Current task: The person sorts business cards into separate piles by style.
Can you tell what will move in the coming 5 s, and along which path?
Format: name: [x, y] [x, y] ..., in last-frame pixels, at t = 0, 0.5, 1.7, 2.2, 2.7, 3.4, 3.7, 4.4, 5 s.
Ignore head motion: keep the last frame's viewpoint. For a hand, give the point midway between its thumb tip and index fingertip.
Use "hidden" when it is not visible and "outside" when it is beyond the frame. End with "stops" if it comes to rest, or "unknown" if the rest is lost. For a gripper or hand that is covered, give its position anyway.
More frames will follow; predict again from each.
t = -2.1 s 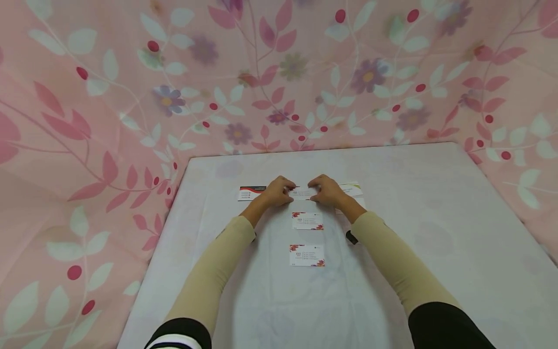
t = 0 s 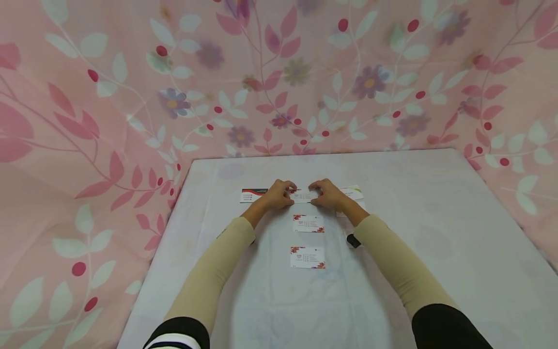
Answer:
left hand: [294, 196] [296, 194] [298, 222] stops
right hand: [308, 195] [313, 192] [313, 222] [313, 225] [313, 226] [313, 226] [313, 225] [315, 218] [317, 215]

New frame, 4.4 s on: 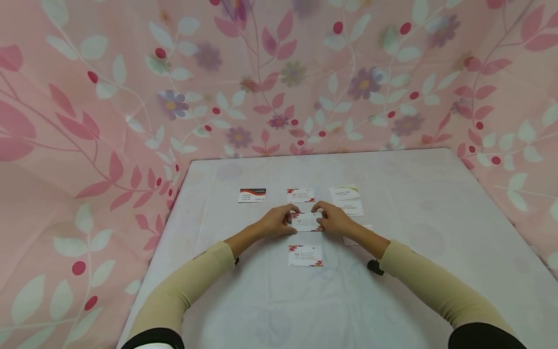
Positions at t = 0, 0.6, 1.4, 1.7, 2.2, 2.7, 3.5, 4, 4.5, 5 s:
white business card with red floral corners: [306, 222] [306, 220] [303, 216] [303, 213] [302, 206] [301, 197] stops
left hand: [297, 223] [297, 221] [294, 218] [293, 215] [293, 207] [293, 198] stops
right hand: [312, 217] [314, 214] [309, 218] [309, 215] [307, 208] [307, 198] stops

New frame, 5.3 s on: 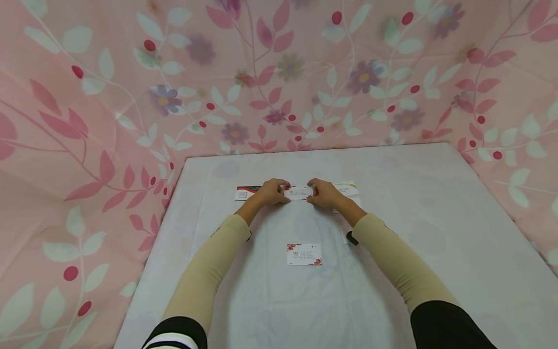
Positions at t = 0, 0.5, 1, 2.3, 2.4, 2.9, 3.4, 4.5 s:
left hand: [289, 193] [289, 193] [289, 193] [288, 217] [289, 221] [293, 241] [294, 252] [294, 252]
right hand: [305, 193] [305, 192] [306, 192] [310, 215] [311, 219] [311, 239] [310, 251] [314, 250]

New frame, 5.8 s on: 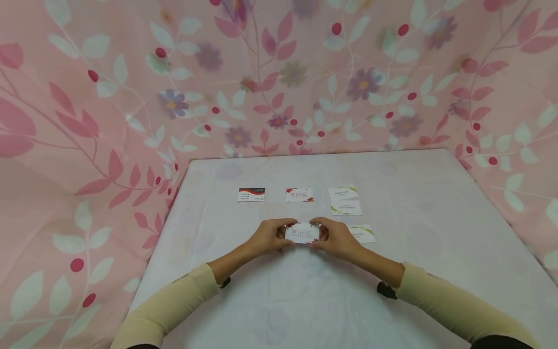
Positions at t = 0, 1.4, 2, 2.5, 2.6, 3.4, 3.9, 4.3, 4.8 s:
white business card with red floral corners: [302, 233] [300, 199] stops
left hand: [295, 235] [293, 199] stops
right hand: [309, 237] [305, 200] stops

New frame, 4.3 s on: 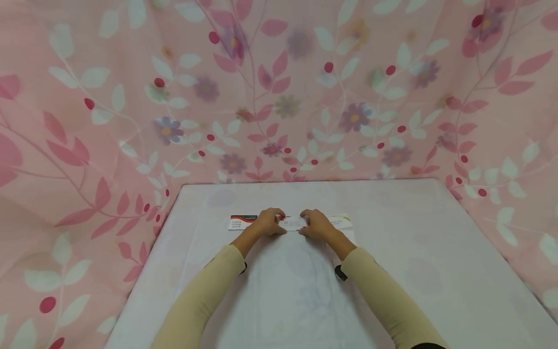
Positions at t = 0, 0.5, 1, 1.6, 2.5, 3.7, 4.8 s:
left hand: [285, 226] [285, 226] [285, 226] [284, 227] [285, 225] [328, 220] [327, 223]
right hand: [298, 225] [298, 226] [297, 227] [298, 227] [300, 224] [344, 223] [342, 223]

